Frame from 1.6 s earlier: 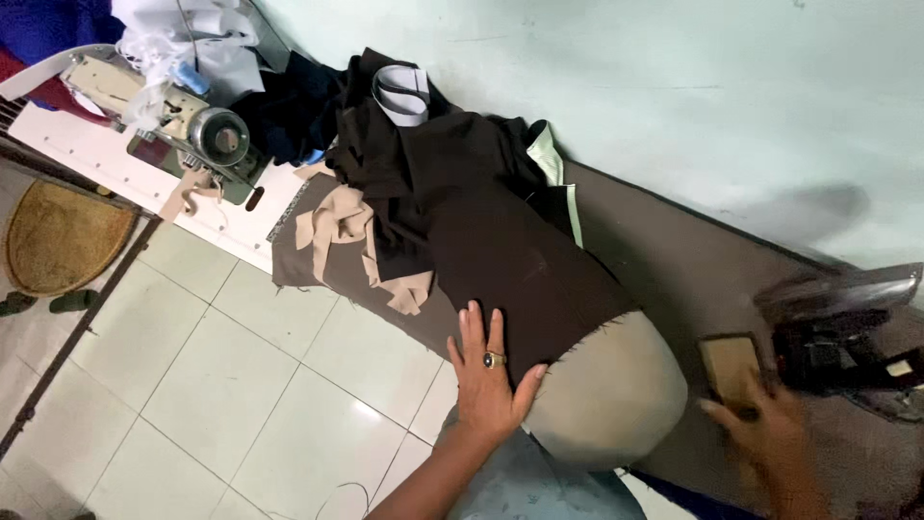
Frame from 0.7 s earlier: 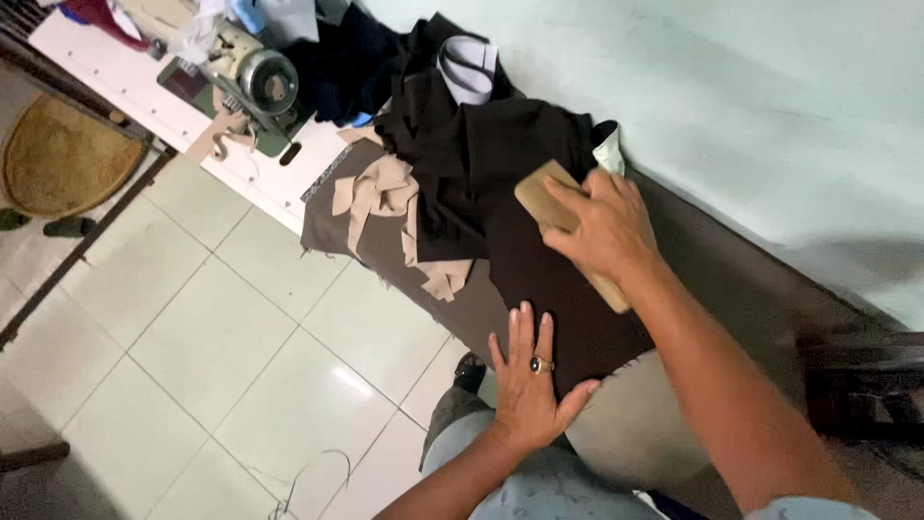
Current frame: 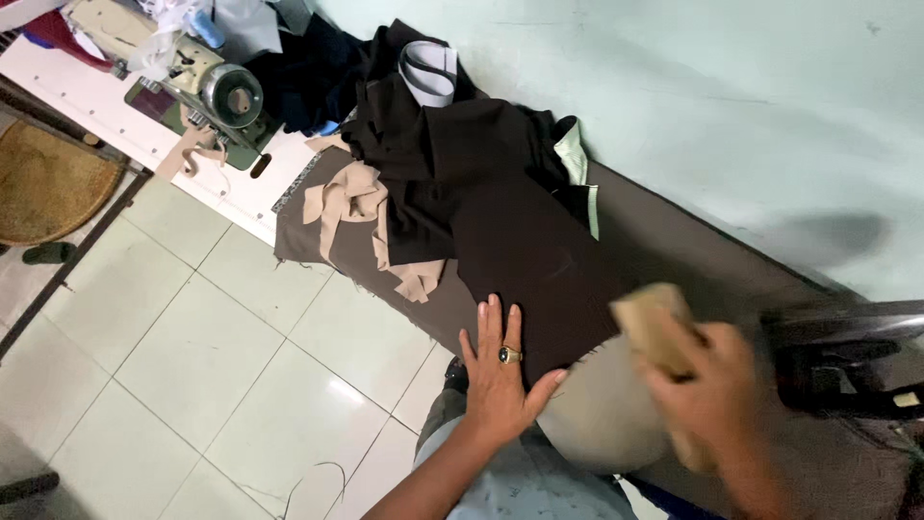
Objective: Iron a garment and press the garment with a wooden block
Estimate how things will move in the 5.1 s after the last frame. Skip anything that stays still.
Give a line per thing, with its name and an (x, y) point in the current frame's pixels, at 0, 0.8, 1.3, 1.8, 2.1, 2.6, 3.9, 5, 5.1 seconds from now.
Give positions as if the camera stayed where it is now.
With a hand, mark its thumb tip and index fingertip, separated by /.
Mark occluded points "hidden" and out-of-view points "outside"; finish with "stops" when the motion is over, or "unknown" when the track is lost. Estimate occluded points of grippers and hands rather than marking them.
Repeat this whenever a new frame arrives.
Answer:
dark brown trousers: (505, 224) (511, 182) (477, 146) (444, 26) (652, 139) (541, 263) (609, 249) (539, 273) (533, 282)
wooden block: (673, 373) hidden hidden hidden (737, 437) stops
left hand: (562, 374)/(515, 306) (485, 210)/(482, 203) (390, 89)/(391, 97) outside outside (492, 230)/(484, 234) (419, 203)/(437, 166) (433, 344)/(415, 362) (423, 366)/(413, 381)
right hand: (659, 365)/(668, 313) (647, 232)/(650, 240) (600, 157)/(602, 152) outside (886, 104)/(853, 123) (722, 295)/(719, 305) (848, 338)/(839, 322) (650, 378)/(666, 413) (654, 371)/(664, 408)

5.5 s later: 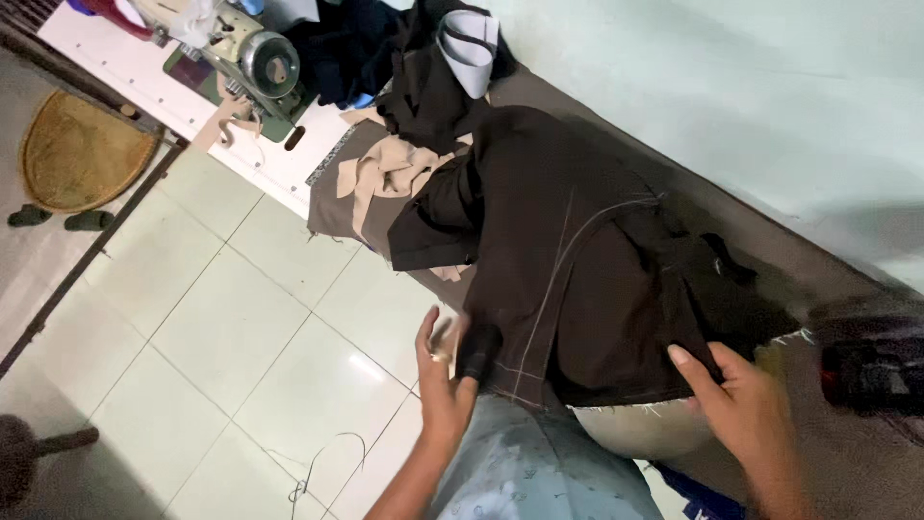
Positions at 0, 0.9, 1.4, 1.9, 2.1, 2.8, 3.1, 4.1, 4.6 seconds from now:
dark brown trousers: (577, 267) (567, 273) (565, 238) (501, 14) outside (582, 260) (570, 256) (567, 246) (574, 259)
left hand: (473, 355)/(465, 317) (442, 303)/(387, 271) (556, 350)/(565, 331) outside (529, 85)/(477, 103) (643, 425)/(591, 419) (616, 309)/(613, 288) (605, 310)/(619, 271) (613, 326)/(627, 277)
right hand: (677, 352)/(687, 383) (767, 348)/(747, 379) (772, 331)/(769, 279) outside (859, 87)/(862, 2) (776, 353)/(779, 321) (689, 328)/(676, 317) (638, 315)/(650, 315) (692, 343)/(676, 336)

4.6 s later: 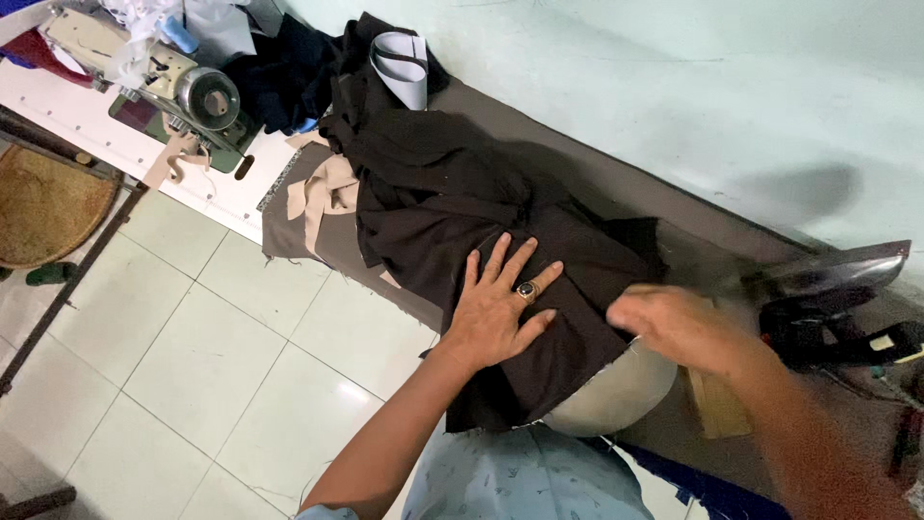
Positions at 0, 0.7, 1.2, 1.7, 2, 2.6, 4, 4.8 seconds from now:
dark brown trousers: (513, 253) (506, 252) (507, 231) (497, 222) (490, 222) (485, 211) (474, 231) (457, 233)
steam iron: (830, 306) (830, 306) (830, 306) (830, 306) (830, 306) (830, 306) (641, 288) (535, 243)
left hand: (553, 312)/(561, 264) (515, 259)/(520, 221) (498, 167)/(504, 162) (521, 305)/(523, 258) (571, 297)/(568, 250) (570, 274)/(571, 249) (516, 332)/(484, 289) (471, 356)/(479, 340)
right hand: (629, 320)/(616, 316) (536, 331)/(550, 275) (503, 305)/(529, 250) (627, 205)/(617, 220) (568, 198)/(570, 199) (616, 197)/(614, 179) (611, 249)/(655, 258) (445, 210)/(502, 217)

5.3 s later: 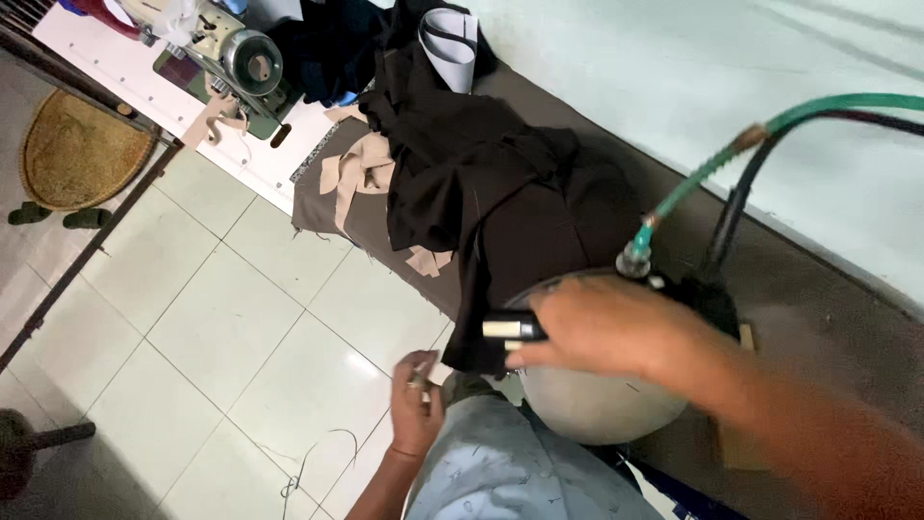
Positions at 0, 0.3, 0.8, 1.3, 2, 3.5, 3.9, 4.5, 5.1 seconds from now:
wooden block: (741, 404) (741, 404) (741, 404) (741, 404) (741, 404) (742, 403) (654, 373) (443, 301) (537, 262)
steam iron: (606, 325) (593, 343) (613, 255) (613, 270) (639, 305) (610, 306) (631, 313) (619, 296) (664, 300)
left hand: (428, 388)/(436, 351) (386, 325)/(380, 296) (531, 296)/(491, 255) (521, 295)/(482, 256) (494, 277)/(450, 236) (776, 416)/(815, 409) unknown
right hand: (510, 363)/(546, 331) (481, 367)/(529, 341) (556, 186)/(618, 201) (562, 191)/(621, 212) (606, 220)/(669, 245) (529, 270)/(577, 263) (546, 309)/(586, 262) (558, 244)/(610, 258) (623, 219)/(677, 235)

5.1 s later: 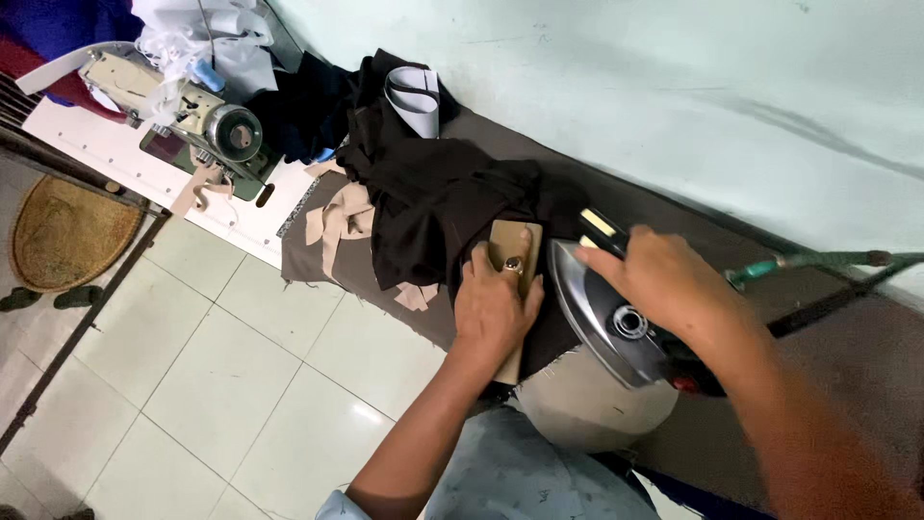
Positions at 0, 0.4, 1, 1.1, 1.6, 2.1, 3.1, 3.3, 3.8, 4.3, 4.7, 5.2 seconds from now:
wooden block: (508, 296) (539, 262) (594, 380) (593, 386) (500, 314) (493, 318) (468, 353) (457, 286) (524, 254) (556, 303) (580, 334) (589, 360)
steam iron: (632, 315) (699, 372) (782, 395) (776, 367) (645, 280) (665, 268) (581, 277) (600, 317) (660, 382) (756, 427) (813, 336) (812, 357)
left hand: (541, 282)/(523, 252) (570, 272)/(582, 237) (634, 409)/(660, 377) (630, 415)/(635, 378) (531, 306)/(521, 262) (527, 306)/(507, 267) (479, 322)/(451, 283) (457, 243)/(426, 208) (567, 254)/(562, 210) (607, 315)/(606, 272) (642, 376)/(641, 322) (603, 348)/(614, 274)
right hand: (585, 245)/(638, 253) (644, 310)/(685, 336) (751, 330)/(793, 381) (743, 304)/(788, 354) (592, 216)/(643, 213) (634, 195)/(671, 239) (517, 218)/(569, 231) (528, 287)/(576, 276) (605, 344)/(655, 354) (711, 385)/(756, 399) (811, 354)/(828, 357) (609, 381)/(619, 338)

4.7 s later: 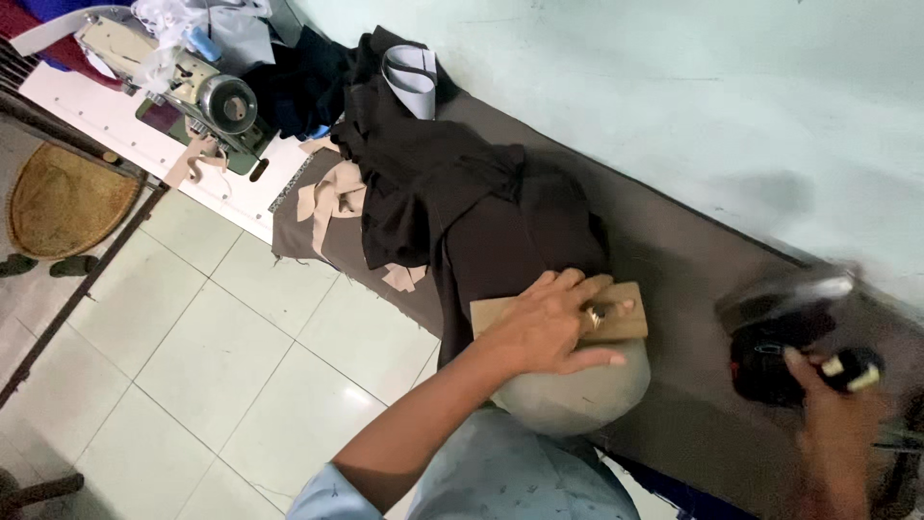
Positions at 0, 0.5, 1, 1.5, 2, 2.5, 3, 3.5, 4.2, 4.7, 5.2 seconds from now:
dark brown trousers: (491, 224) (491, 224) (491, 224) (491, 224) (493, 240) (465, 250) (542, 297) (539, 300) (535, 302) (537, 285) (495, 256)
wooden block: (559, 318) (567, 344) (588, 258) (577, 300) (670, 376) (656, 402) stops
left hand: (618, 362)/(622, 310) (578, 331)/(595, 259) (518, 376)/(498, 307) (493, 336)/(486, 294) (458, 296)/(440, 302) (352, 264)/(358, 281) (401, 398)/(359, 406) (496, 259)/(502, 247) (546, 263)/(527, 270) (524, 284)/(509, 277) (487, 181)/(473, 152)
right hand: (791, 353)/(807, 357) (588, 367)/(599, 325) (561, 248)/(591, 210) (558, 289)/(576, 237) (652, 353)/(677, 329) (597, 234)/(614, 256) (752, 343)/(788, 289) (661, 360)/(660, 417) (658, 372)/(669, 419) (600, 391)/(597, 381) (646, 318)/(647, 300)

